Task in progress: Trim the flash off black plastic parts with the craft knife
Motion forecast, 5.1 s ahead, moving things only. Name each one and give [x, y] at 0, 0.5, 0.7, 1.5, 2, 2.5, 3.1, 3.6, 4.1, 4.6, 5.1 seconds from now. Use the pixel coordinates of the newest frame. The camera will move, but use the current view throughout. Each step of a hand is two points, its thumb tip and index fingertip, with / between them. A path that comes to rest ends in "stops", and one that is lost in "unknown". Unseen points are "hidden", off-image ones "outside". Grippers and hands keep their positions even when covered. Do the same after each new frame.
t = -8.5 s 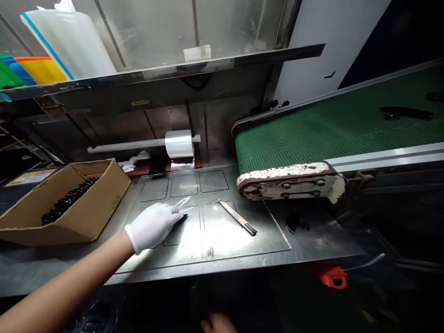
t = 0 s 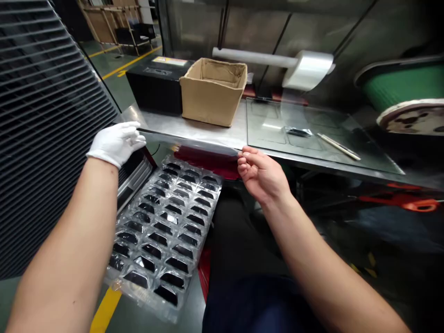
clear plastic film sheet: [191, 142] [179, 132] [172, 134] [129, 181] [130, 267] [157, 236] [158, 232] [161, 231] [158, 229] stops
left hand: [138, 132]/[138, 125] [92, 87]/[93, 78] [58, 75]/[59, 62] outside [20, 247]/[38, 219] [83, 259]/[92, 245] [93, 253]/[94, 246] [86, 258]/[94, 245] [93, 254]/[92, 246] [93, 254]/[92, 245] [83, 260]/[87, 248]
right hand: [243, 155]/[246, 148] [265, 146]/[270, 131] [281, 156]/[292, 139] unknown

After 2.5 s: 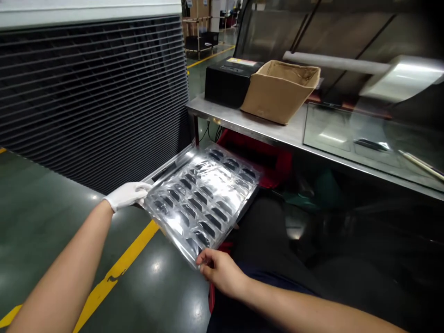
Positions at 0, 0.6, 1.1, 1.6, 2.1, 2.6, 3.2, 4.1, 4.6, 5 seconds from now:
clear plastic film sheet: [200, 199] [199, 198] [201, 199] [199, 196] [199, 195] [199, 196] [198, 197] [205, 195] [206, 194] [208, 192]
left hand: [151, 194]/[154, 189] [152, 195]/[151, 192] [148, 197]/[151, 192] [151, 197]/[150, 192] [151, 197]/[150, 191] [146, 197]/[148, 192] [147, 198]/[149, 191] [151, 204]/[152, 202] [170, 210]/[151, 203] [170, 205]/[155, 200]
right hand: [202, 274]/[198, 266] [204, 272]/[198, 267] [203, 271]/[196, 268] [203, 270]/[190, 262] stops

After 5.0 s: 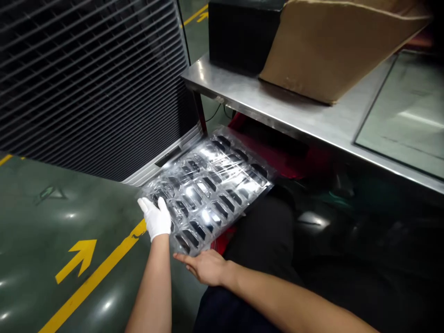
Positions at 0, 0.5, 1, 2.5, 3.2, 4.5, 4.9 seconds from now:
left hand: [163, 200]/[149, 194] [163, 200]/[149, 195] [162, 199]/[145, 196] [163, 200]/[150, 193] [176, 177]/[170, 169] [184, 175]/[176, 166] [185, 175]/[177, 166]
right hand: [187, 269]/[175, 255] [196, 282]/[180, 264] [170, 199]/[165, 184] [173, 184]/[167, 172] [176, 177]/[172, 166] [198, 144]/[194, 146] [198, 141]/[195, 141]

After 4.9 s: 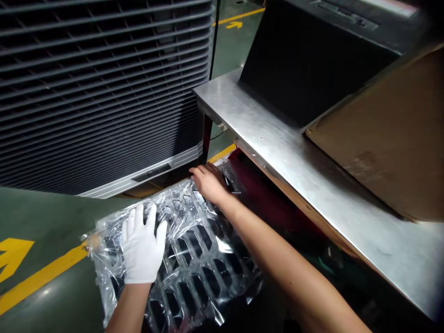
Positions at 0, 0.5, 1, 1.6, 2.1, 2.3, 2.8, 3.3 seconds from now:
clear plastic film sheet: [177, 254] [178, 254] [175, 255] [188, 256] [179, 263] [175, 265] [180, 257] [179, 256]
left hand: [162, 223]/[154, 205] [161, 226]/[163, 210] [163, 223]/[157, 205] [162, 232]/[153, 208] [162, 229]/[154, 207] [163, 227]/[154, 207] [161, 226]/[153, 206] [161, 226]/[160, 207]
right hand: [193, 177]/[189, 172] [191, 175]/[192, 175] [205, 176]/[201, 172] [198, 182]/[205, 164] [209, 177]/[206, 165] [195, 194]/[190, 185] [201, 180]/[200, 183] [200, 173]/[196, 171]

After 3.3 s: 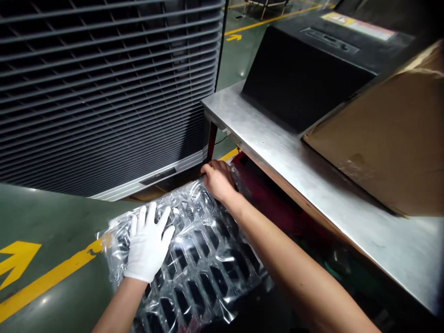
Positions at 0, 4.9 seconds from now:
clear plastic film sheet: [187, 254] [202, 236]
left hand: [170, 225]/[168, 208] [210, 204]/[206, 193]

